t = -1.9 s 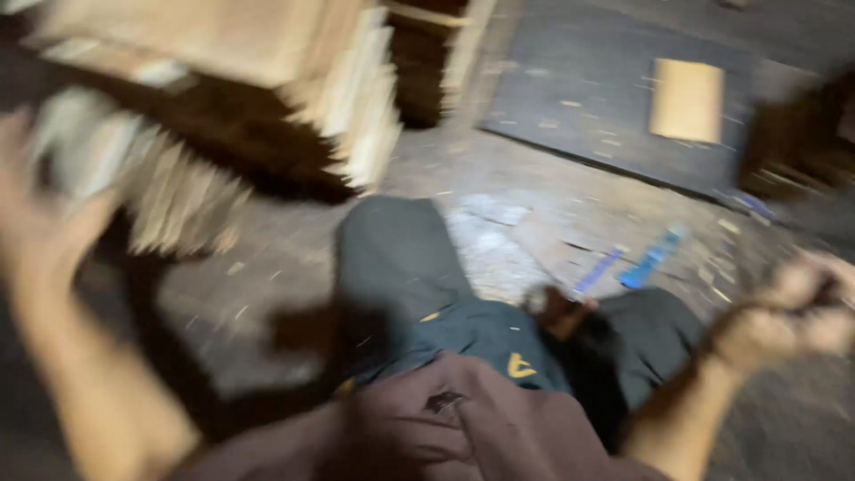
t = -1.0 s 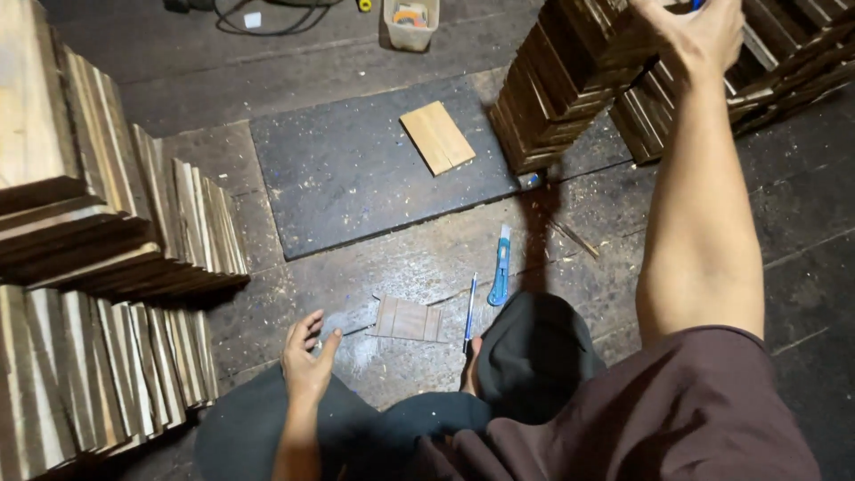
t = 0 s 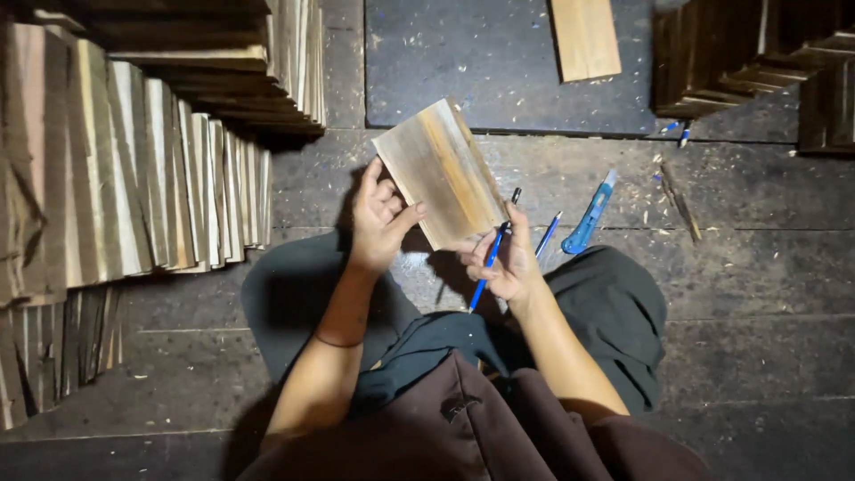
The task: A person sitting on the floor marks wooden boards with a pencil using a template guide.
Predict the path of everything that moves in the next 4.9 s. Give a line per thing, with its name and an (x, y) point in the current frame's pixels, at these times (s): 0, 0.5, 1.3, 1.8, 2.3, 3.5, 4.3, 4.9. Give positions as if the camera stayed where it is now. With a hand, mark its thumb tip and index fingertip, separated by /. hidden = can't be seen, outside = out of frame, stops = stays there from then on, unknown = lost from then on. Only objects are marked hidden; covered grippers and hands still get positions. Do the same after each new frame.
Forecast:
blue pencil: (493, 251) (507, 223) (482, 244) (490, 238) (516, 219) (513, 214) (432, 190) (440, 211)
thin brown notched template: (483, 233) (483, 233) (483, 233) (483, 233) (502, 205) (507, 204) (426, 174) (418, 173)
wooden board with orange streak: (440, 174) (425, 173) (398, 202) (411, 187) (418, 193) (415, 194) (414, 170) (418, 174)
left hand: (422, 207)/(381, 155) (399, 179)/(385, 152) (365, 158)/(387, 153) (385, 163)/(382, 159) (397, 177)/(385, 159) (389, 245)/(404, 194) (399, 211)/(390, 169) (404, 204)/(397, 169)
right hand: (512, 203)/(467, 228) (454, 223)/(464, 204) (462, 265)/(480, 213) (474, 259)/(503, 226) (493, 237)/(528, 215) (497, 234)/(528, 211) (409, 200)/(456, 181) (426, 223)/(441, 197)

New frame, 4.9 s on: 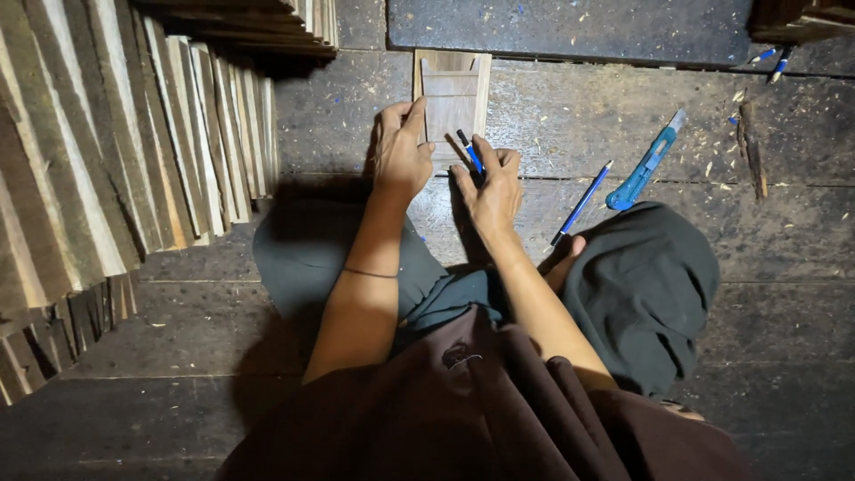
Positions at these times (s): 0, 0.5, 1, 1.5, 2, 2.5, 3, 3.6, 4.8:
blue pencil: (473, 155) (469, 151) (539, 154) (556, 147) (520, 123) (519, 93) (515, 184) (511, 192) (539, 118)
left hand: (430, 145)/(423, 101) (430, 139)/(422, 90) (447, 147)/(426, 89) (450, 165)/(450, 112) (454, 165)/(451, 109) (452, 162)/(451, 108) (453, 166)/(449, 112) stops
right hand: (455, 169)/(475, 139) (451, 159)/(476, 130) (522, 142)/(508, 142) (576, 125)/(550, 130) (507, 110)/(506, 101) (504, 77)/(499, 73) (492, 164)/(493, 164) (495, 165)/(498, 183) (518, 105)/(515, 115)

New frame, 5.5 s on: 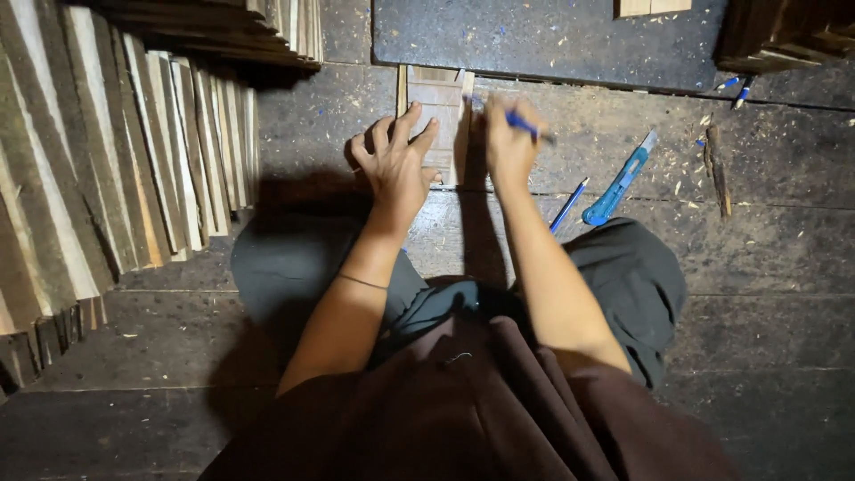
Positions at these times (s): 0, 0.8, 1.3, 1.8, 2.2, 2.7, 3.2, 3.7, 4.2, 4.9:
blue pencil: (517, 122) (455, 227) (404, 125) (402, 173) (401, 206) (417, 211) (408, 176) (400, 144) hidden hidden
left hand: (435, 177)/(435, 127) (412, 104)/(407, 135) (408, 89)/outside (419, 102)/outside (422, 106)/outside (427, 105)/outside (413, 85)/outside stops
right hand: (489, 103)/(490, 118) (441, 213)/(437, 204) (397, 144)/(398, 146) (401, 178)/(397, 170) (388, 168)/(386, 152) (403, 194)/(410, 179) (405, 121)/(396, 103) (398, 150)/(398, 140) (400, 134)/(397, 105) (400, 129)/(395, 110)

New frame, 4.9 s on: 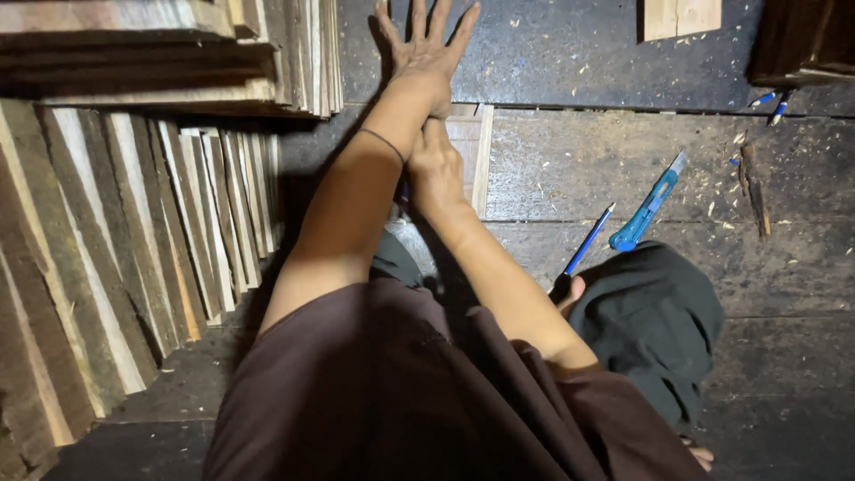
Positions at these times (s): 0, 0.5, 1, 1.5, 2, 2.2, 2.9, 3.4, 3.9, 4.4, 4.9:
blue pencil: hidden (442, 272) (434, 269) (428, 255) (420, 187) (418, 174) (552, 151) (486, 113) (484, 105) (493, 61) (543, 74)
left hand: (432, 122)/(475, 1) (446, 130)/(465, 0) (446, 133)/(463, 8) (446, 137)/(461, 11) (435, 126)/(470, 0) (428, 117)/(472, 2) (450, 198)/(448, 145) (450, 203)/(446, 151) (452, 203)/(447, 151) (451, 206)/(445, 145) (448, 200)/(444, 141)
right hand: (420, 160)/(415, 142) (437, 259)/(438, 252) (438, 244)/(437, 254) (436, 227)/(427, 220) (426, 172)/(418, 159) (428, 170)/(419, 150) (511, 137)/(524, 138) (450, 101)/(458, 100) (448, 99)/(455, 100) (463, 87)/(468, 91) (498, 84)/(498, 90)

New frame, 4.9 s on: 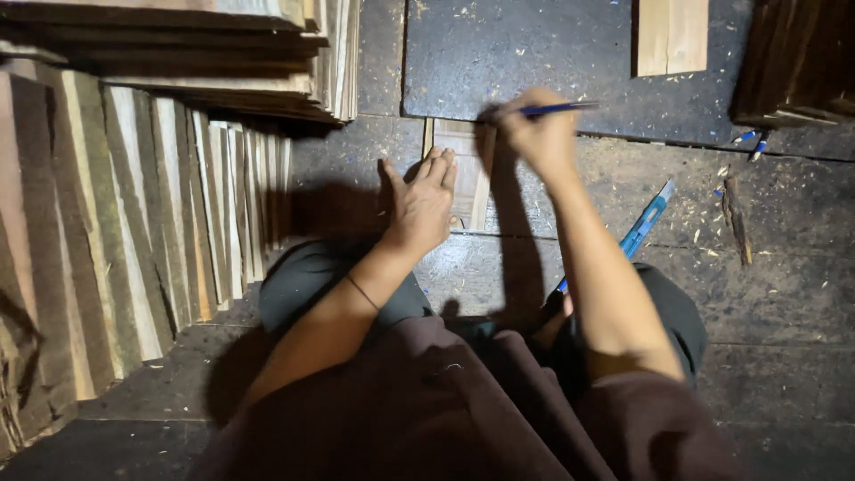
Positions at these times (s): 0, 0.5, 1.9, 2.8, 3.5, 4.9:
blue pencil: (548, 110) (486, 128) (469, 266) (470, 269) (459, 271) (414, 174)
thin brown notched template: (457, 171) (455, 176) (459, 171) (458, 176) (458, 171) (457, 143)
left hand: (451, 219)/(452, 164) (451, 222)/(453, 170) (441, 211)/(454, 166) (439, 214)/(454, 168) (440, 213)/(455, 166) (490, 177)/(484, 173)
right hand: (506, 115)/(506, 121) (461, 120)/(468, 118) (450, 246)/(450, 247) (466, 250)/(465, 253) (442, 254)/(441, 256) (428, 289)/(430, 267)

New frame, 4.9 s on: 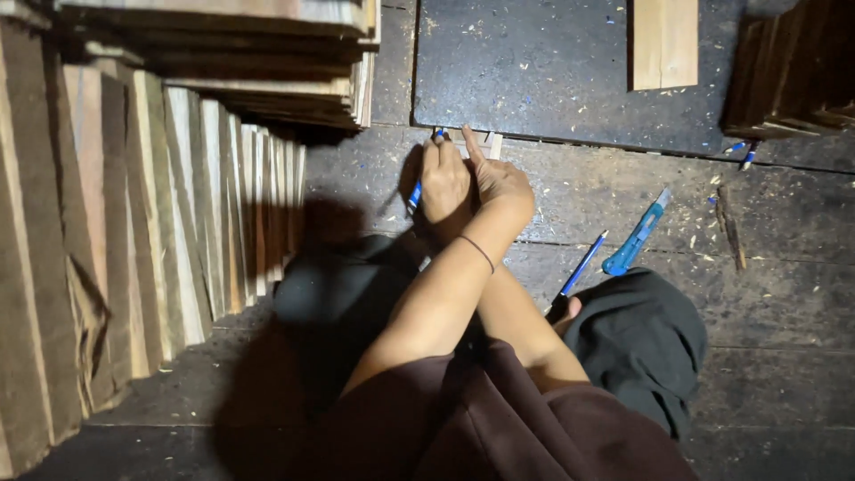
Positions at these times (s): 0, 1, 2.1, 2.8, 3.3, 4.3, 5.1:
blue pencil: (422, 180) (531, 316) (574, 269) (574, 287) (703, 254) outside (522, 237)
thin brown notched template: (468, 150) (469, 172) (523, 195) stops
wooden board with orange streak: (490, 150) (490, 150) (456, 295) outside hidden hidden hidden
wooden board with dark grain: hidden hidden hidden hidden outside outside (471, 206)
left hand: (500, 181)/(493, 178) (481, 185)/(460, 163) (462, 342)/(406, 244) outside (372, 381)/(343, 374) (448, 230)/(445, 207) (470, 214)/(455, 182)
right hand: (436, 292)/(438, 271) (507, 295)/(513, 299) (545, 258)/(536, 258) (545, 278)/(543, 279) (696, 251)/(681, 247) outside (479, 261)/(510, 225)

